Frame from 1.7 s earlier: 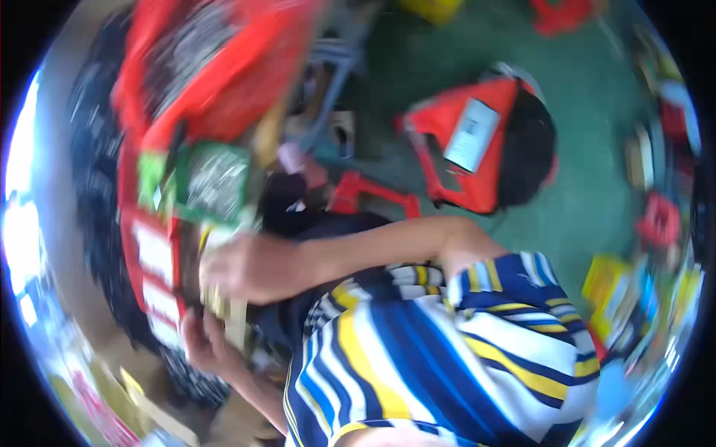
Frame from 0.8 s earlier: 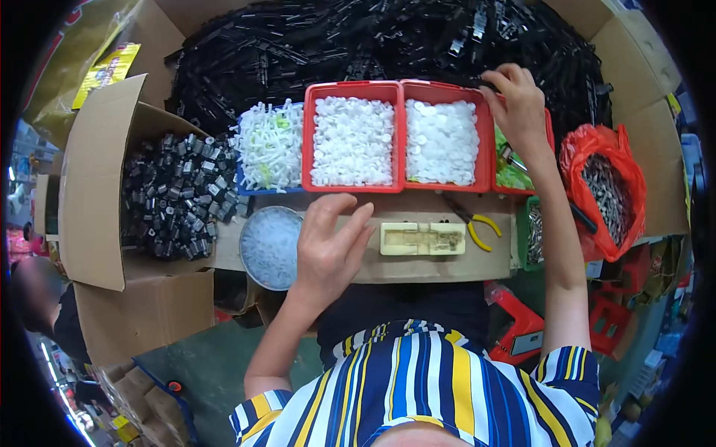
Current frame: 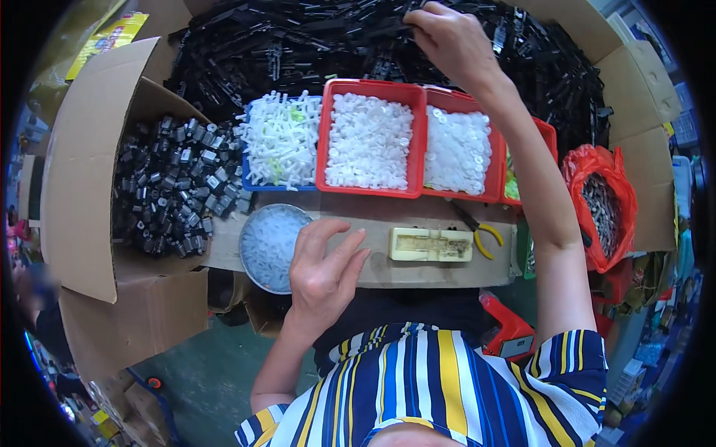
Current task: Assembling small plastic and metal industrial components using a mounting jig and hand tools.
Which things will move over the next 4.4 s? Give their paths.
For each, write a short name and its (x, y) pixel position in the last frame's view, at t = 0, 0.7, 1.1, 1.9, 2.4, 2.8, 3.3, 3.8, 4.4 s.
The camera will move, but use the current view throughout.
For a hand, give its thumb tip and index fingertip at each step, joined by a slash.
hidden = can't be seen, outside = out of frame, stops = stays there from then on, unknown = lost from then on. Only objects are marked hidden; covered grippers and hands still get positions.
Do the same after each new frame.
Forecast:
small silver motor: hidden hidden hidden hidden hidden hidden hidden (231, 246) (272, 274)
left hand: (360, 254)/(362, 232) (423, 244)/(422, 219) (382, 271)/(361, 227) (249, 292)/(238, 269) (245, 270)/(241, 252) (245, 208)/(244, 183) (236, 229)/(234, 212) (239, 251)/(227, 231) (252, 273)/(255, 255)
right hand: (415, 24)/(409, 21) (444, 249)/(447, 228) (455, 249)/(454, 238) (450, 255)/(446, 242) (448, 250)/(443, 236) (455, 249)/(454, 237) (463, 239)/(462, 227) (441, 245)/(437, 236) (314, 290)/(290, 269)

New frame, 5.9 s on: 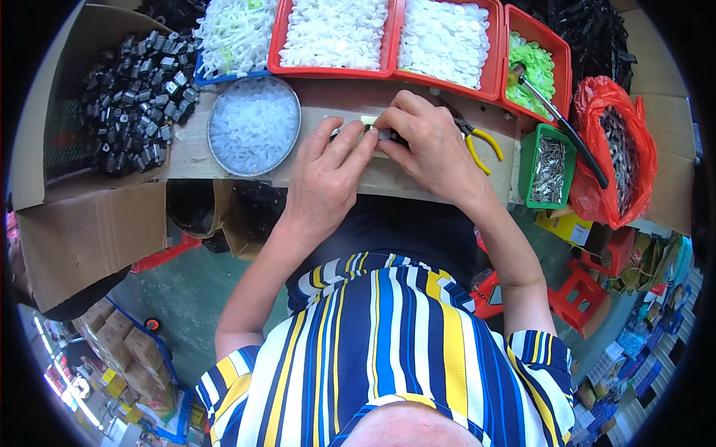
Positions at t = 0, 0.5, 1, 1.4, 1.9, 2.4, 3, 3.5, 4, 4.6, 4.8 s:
white plastic crown gear: hidden hidden hidden (381, 34) (443, 145) (447, 150) (435, 150) (427, 160) (396, 137) stops
thin metal axle pin: hidden hidden hidden (551, 156) (448, 140) (445, 146) (428, 159) (422, 159) (396, 140) hidden hidden
left hand: (355, 157)/(369, 131) (362, 162)/(373, 131) (354, 36)/(357, 26) (370, 33)/(362, 27) (418, 136)/(428, 141) (417, 138)/(426, 147) (408, 142)/(417, 150) (421, 173)/(415, 146) (384, 169)/(391, 146) unknown
right hand: (382, 144)/(390, 130) (491, 148)/(499, 134) (546, 162)/(547, 160) (551, 159)/(556, 159) (445, 138)/(462, 136) (446, 144)/(464, 144) (433, 163)/(448, 152) (424, 163)/(433, 155) (404, 137)/(408, 130) stops

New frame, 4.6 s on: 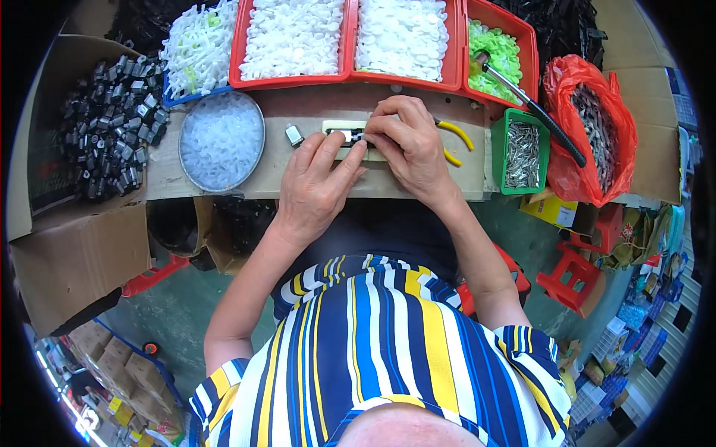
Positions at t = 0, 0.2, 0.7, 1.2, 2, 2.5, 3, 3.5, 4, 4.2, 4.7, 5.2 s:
white plastic flat gear: hidden hidden hidden hidden (389, 77) (405, 109) (401, 115) (394, 122) (378, 136) (363, 138) stops
thin metal axle pin: hidden hidden hidden hidden (480, 114) (416, 109) (405, 118) (398, 127) (380, 140) (366, 140) hidden hidden
right hand: (370, 138)/(373, 130) (368, 139)/(373, 132) (477, 134)/(483, 127) (511, 142)/(514, 139) (485, 118)/(487, 114) (416, 121)/(429, 110) (406, 122)/(416, 115) (402, 131)/(407, 119) (390, 142)/(393, 134) (380, 144)/(384, 137) (379, 146)/(382, 142) (384, 153)/(376, 133)

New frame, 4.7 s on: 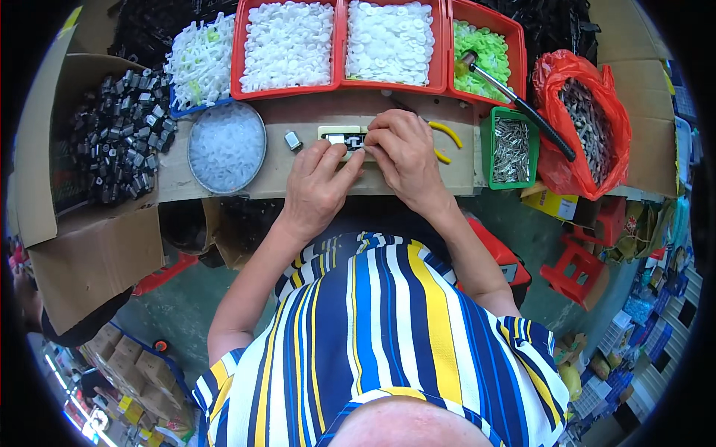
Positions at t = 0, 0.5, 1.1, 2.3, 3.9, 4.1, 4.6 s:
green plastic gear: hidden hidden hidden (467, 77) (458, 126) (457, 126) (428, 131)
thin metal axle pin: hidden hidden hidden hidden (461, 133) (458, 133) (431, 130)
left hand: (354, 174)/(359, 153) (349, 173)/(359, 151) (351, 167)/(357, 152) (458, 87)/(455, 81) (444, 133)/(440, 134) (449, 137)/(444, 137) (422, 136)/(424, 124)
right hand: (372, 147)/(375, 143) (376, 153)/(368, 135) (395, 155)/(391, 140) (495, 131)/(499, 131) (466, 142)/(473, 134) (463, 138)/(466, 130) (438, 134)/(440, 127)

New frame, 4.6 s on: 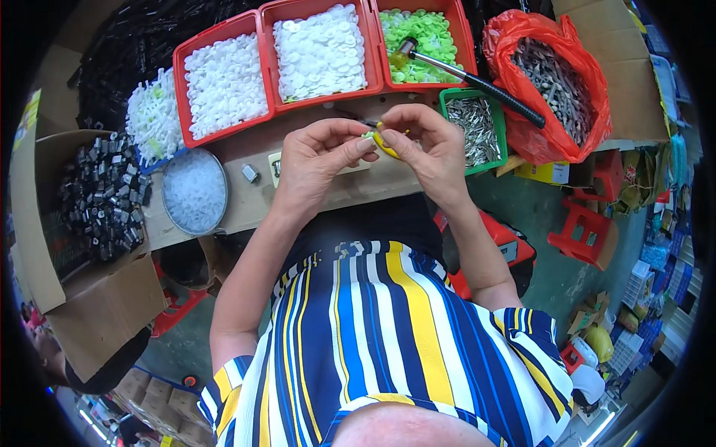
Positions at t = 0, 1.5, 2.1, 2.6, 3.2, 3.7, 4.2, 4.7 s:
green plastic gear: (368, 136) (313, 164) stops
white plastic lever: hidden hidden hidden hidden hidden hidden (151, 96) (157, 150)
gray plastic slider: hidden hidden hidden hidden hidden hidden (523, 58) (425, 89)
left hand: (366, 142)/(368, 129) (317, 188)/(318, 168) (317, 189)/(314, 168) (217, 148)/(207, 136) (172, 124)/(165, 113) (171, 116)/(163, 108) (151, 104)/(147, 97) (154, 158)/(153, 148)
right hand: (383, 136)/(385, 128) (331, 173)/(323, 159) (518, 50)/(522, 38) (533, 63)/(534, 55) (549, 64)/(550, 52) (540, 65)/(541, 52) (528, 67)/(530, 51) (422, 100)/(417, 79)

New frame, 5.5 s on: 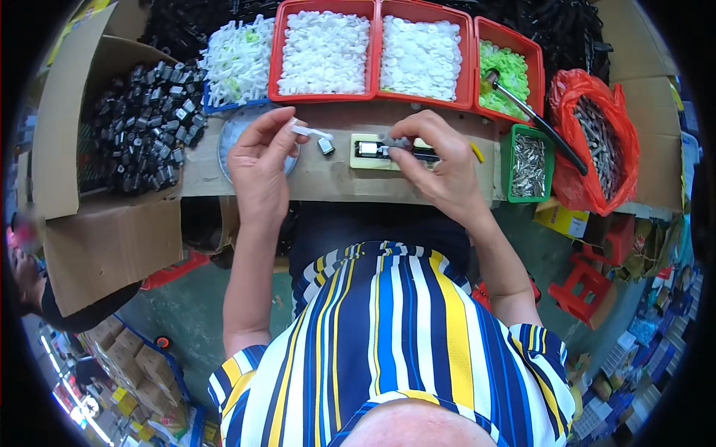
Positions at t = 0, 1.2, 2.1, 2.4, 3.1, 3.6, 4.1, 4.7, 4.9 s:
white plastic lever: (312, 132) (399, 149) (404, 150) (414, 152) (416, 150) (418, 153) (392, 150) (392, 150) hidden
gray plastic slider: (396, 142) (426, 153) (434, 153) (429, 152) (437, 151) (435, 149) (435, 149) (435, 149) hidden
black plastic housing cover: hidden hidden hidden hidden hidden (454, 1) (440, 29) (406, 134) (392, 149)
left hand: (290, 125)/(288, 108) (372, 155)/(393, 134) (387, 156)/(392, 137) (399, 159)/(404, 146) (400, 159)/(407, 149) (404, 161)/(408, 150) (390, 128)/(380, 85) (364, 122)/(361, 106) (342, 125)/(335, 105)
right hand: (396, 151)/(397, 135) (424, 165)/(424, 153) (433, 161)/(431, 148) (432, 166)/(428, 151) (430, 164)/(433, 153) (479, 5)/outside (478, 53)/(472, 45) (425, 152)/(429, 128) (415, 164)/(417, 144)

